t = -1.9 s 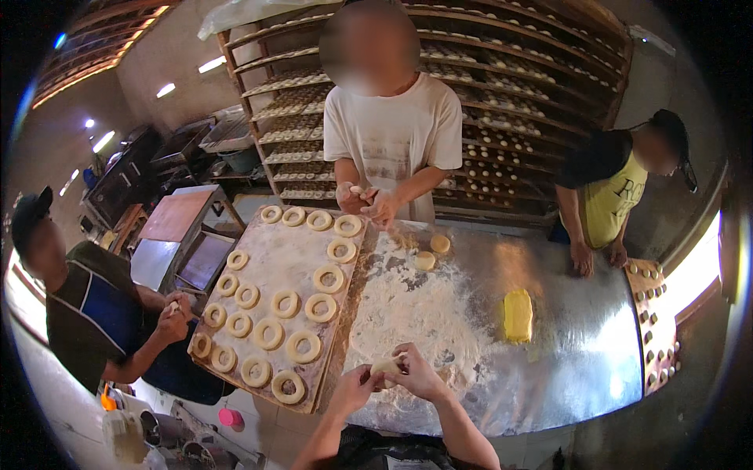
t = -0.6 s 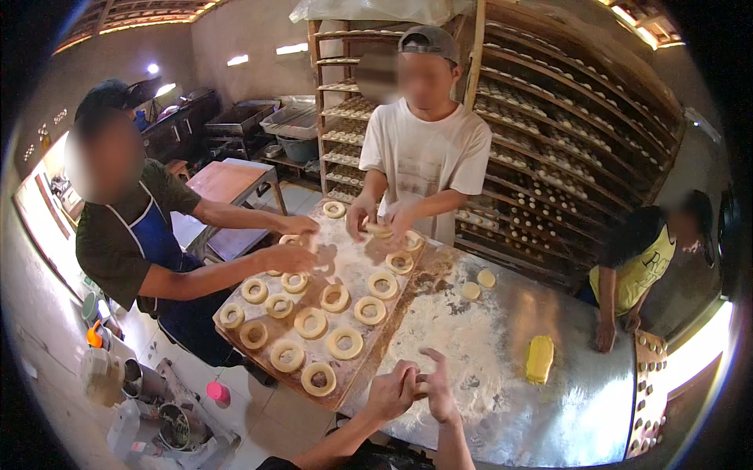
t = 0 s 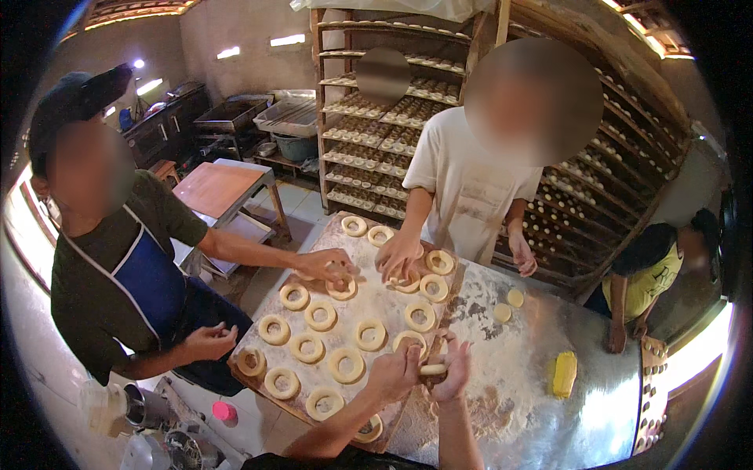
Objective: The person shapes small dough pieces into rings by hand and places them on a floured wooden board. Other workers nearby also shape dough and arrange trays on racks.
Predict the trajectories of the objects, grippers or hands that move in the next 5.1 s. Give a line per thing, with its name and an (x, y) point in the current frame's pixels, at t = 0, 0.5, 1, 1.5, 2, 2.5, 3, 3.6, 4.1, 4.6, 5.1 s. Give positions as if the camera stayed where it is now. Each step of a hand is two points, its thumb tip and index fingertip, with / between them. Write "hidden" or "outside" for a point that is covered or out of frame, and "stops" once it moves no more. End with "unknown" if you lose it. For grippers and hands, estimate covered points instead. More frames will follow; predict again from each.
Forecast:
dough piece: (433, 369) (399, 312) (383, 302) stops
dough piece: (515, 297) (515, 297) (515, 297) (515, 297) (507, 299) (506, 367) (502, 377) (512, 398) (473, 387) (380, 322) (341, 260)
left hand: (418, 349)/(415, 344) (388, 298)/(388, 297) (374, 300)/(365, 276) (372, 306)/(363, 274) (440, 361)/(441, 349) (504, 375)/(494, 371) (494, 381)/(496, 360) (500, 386)/(496, 383) (468, 376)/(461, 369) (379, 318)/(378, 311) (331, 231)/(333, 237)
right hand: (437, 347)/(426, 333) (420, 287)/(404, 284) (391, 298)/(412, 276) (460, 329)/(470, 322) (508, 298)/(515, 293) (502, 374)/(513, 356) (498, 379)/(497, 353) (527, 371)/(503, 365) (490, 372)/(473, 353) (396, 303)/(387, 297) (349, 238)/(344, 243)

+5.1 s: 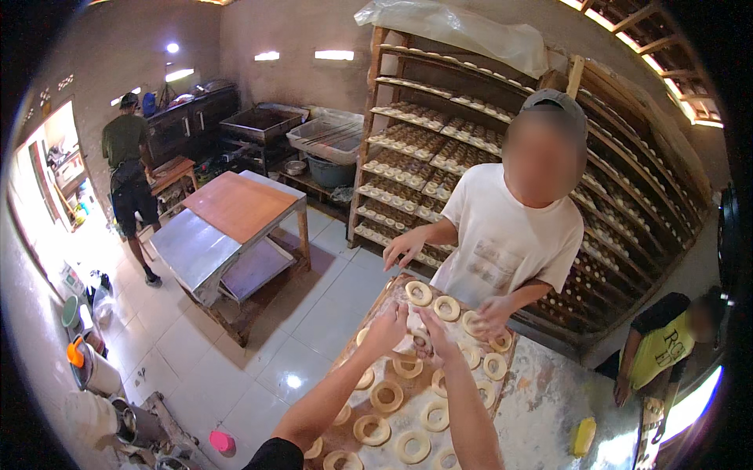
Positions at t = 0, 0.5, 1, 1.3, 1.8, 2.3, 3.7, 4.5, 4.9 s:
dough piece: (412, 337) (398, 313) (406, 314) (406, 314) hidden hidden hidden hidden hidden
dough piece: hidden hidden hidden hidden outside outside (527, 451) outside outside
dough piece: hidden hidden hidden hidden outside outside (513, 465) stops
left hand: (405, 305)/(401, 307) (389, 315)/(383, 287) (265, 337)/(257, 320) (214, 467)/(213, 466) outside outside (527, 456)/(518, 453) outside outside
right hand: (423, 314)/(413, 316) (404, 315)/(422, 292) (525, 398)/(532, 385) outside outside outside/(499, 467) (527, 455)/(534, 440) outside/(500, 461) outside

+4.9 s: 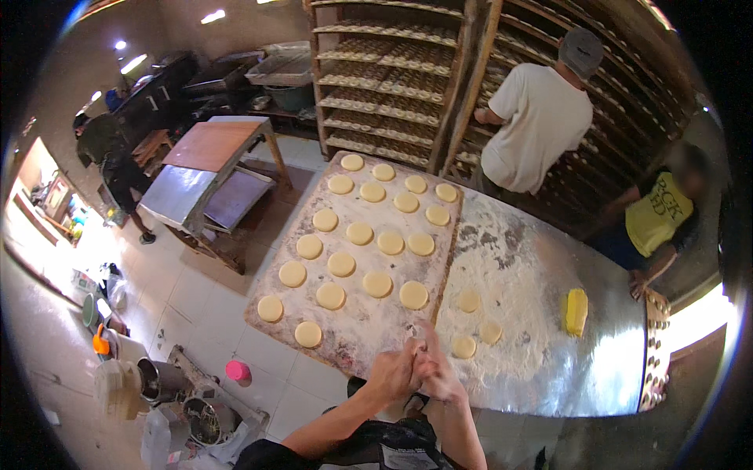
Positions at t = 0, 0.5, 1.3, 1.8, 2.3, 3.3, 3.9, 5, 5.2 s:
dough piece: (418, 362) (403, 360) (416, 369) (398, 362) stops
dough piece: (413, 295) (413, 295) (413, 295) (413, 295) (413, 295) (509, 309) (517, 325) (448, 319) (443, 316)
dough piece: (376, 283) (376, 283) (376, 283) (376, 283) (376, 283) (464, 320) hidden (465, 321) (465, 321)
left hand: (425, 357)/(421, 344) (406, 350)/(405, 341) (406, 339)/(408, 337) (387, 353)/(378, 324) (388, 362)/(383, 327) (457, 319)/(463, 303) (507, 330)/(505, 312) (435, 305)/(435, 303) (430, 300)/(430, 298)
right hand: (438, 364)/(417, 331) (420, 354)/(417, 331) (452, 367)/(430, 333) (406, 364)/(436, 341) (402, 364)/(431, 336) (506, 309)/(518, 296) (505, 310)/(519, 282) (473, 302)/(453, 285) (459, 302)/(446, 282)

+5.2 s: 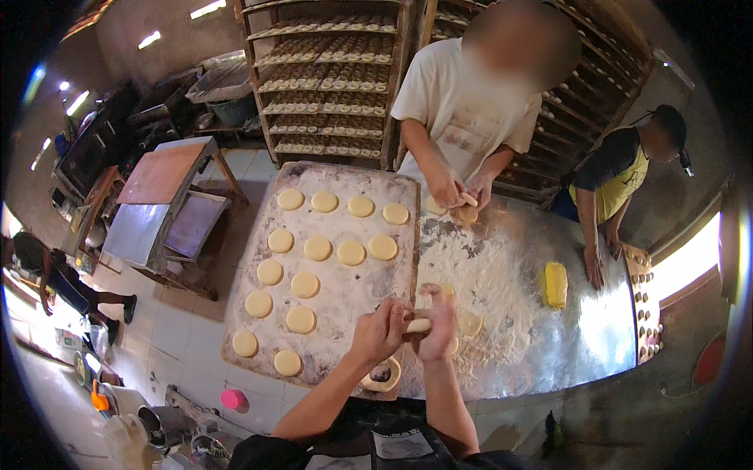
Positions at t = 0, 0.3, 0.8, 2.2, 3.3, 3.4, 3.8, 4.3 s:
dough piece: (452, 344) (452, 344) (452, 344) (443, 344) (493, 356) (488, 353) (470, 348) (425, 319)
dough piece: (418, 325) (396, 317) (385, 323) stops
left hand: (401, 310)/(402, 306) (397, 305)/(396, 299) (375, 303)/(358, 279) (397, 360)/(386, 338) (480, 359)/(477, 336) (481, 354)/(475, 337) (456, 339)/(450, 335) (424, 310)/(415, 294)
right hand: (431, 308)/(416, 287) (409, 303)/(406, 280) (393, 315)/(418, 291) (445, 341)/(454, 327) (502, 322)/(473, 317) (477, 347)/(464, 320) (458, 344)/(450, 312) (448, 314)/(428, 287)

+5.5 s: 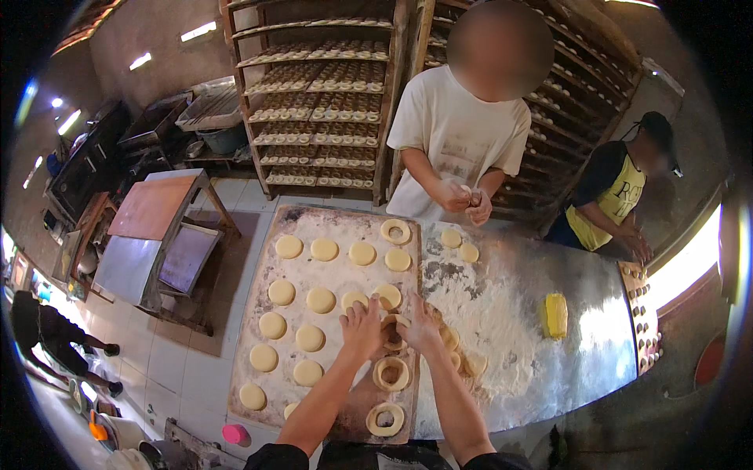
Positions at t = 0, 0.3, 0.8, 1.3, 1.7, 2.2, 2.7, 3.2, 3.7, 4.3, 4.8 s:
dough piece: (387, 297) (384, 293) (493, 322) (517, 323) (513, 335) (482, 349) (450, 357) (431, 318) (403, 289) stops
dough piece: (354, 302) (348, 297) (447, 310) hidden hidden hidden hidden hidden hidden hidden (476, 322)
left hand: (384, 329)/(372, 297) (358, 305)/(349, 292) (438, 312)/(440, 299) (499, 332)/(489, 328) (503, 338)/(500, 321) (472, 344)/(466, 335) (428, 337)/(426, 333) (412, 303)/(408, 300) (397, 255)/(384, 251) (387, 290)/(377, 261) (469, 330)/(460, 321)
right hand: (398, 325)/(416, 292) (380, 294)/(392, 274) (485, 321)/(491, 308) (508, 328)/(514, 313) (499, 318)/(507, 298) (492, 339)/(476, 325) (466, 329)/(436, 316) (456, 302)/(425, 283) (419, 260)/(428, 259) (422, 292)/(442, 276) (471, 328)/(479, 312)

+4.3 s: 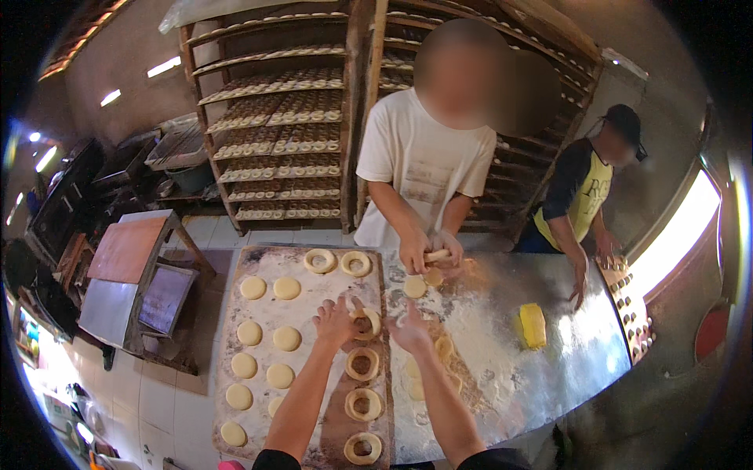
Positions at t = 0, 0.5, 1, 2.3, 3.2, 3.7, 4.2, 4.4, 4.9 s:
dough piece: (449, 386) (449, 386) (449, 386) (449, 386) (449, 386) (453, 382) (463, 400) (457, 404) (418, 417)
dough piece: hidden (445, 350) (471, 368) (337, 450) (315, 452) stops
left hand: (354, 325)/(341, 298) (439, 358)/(430, 349) (454, 370)/(453, 359) (330, 435)/(332, 425) (314, 448)/(285, 425) (405, 421)/(395, 405) (464, 403)/(460, 388) (444, 405)/(441, 383) (415, 410)/(406, 398)
right hand: (390, 324)/(409, 305) (442, 355)/(449, 338) (461, 361)/(460, 333) (339, 436)/(333, 409) (325, 443)/(322, 412) (441, 384)/(453, 373) (458, 383)/(467, 360) (465, 395)/(449, 373) (456, 403)/(420, 382)

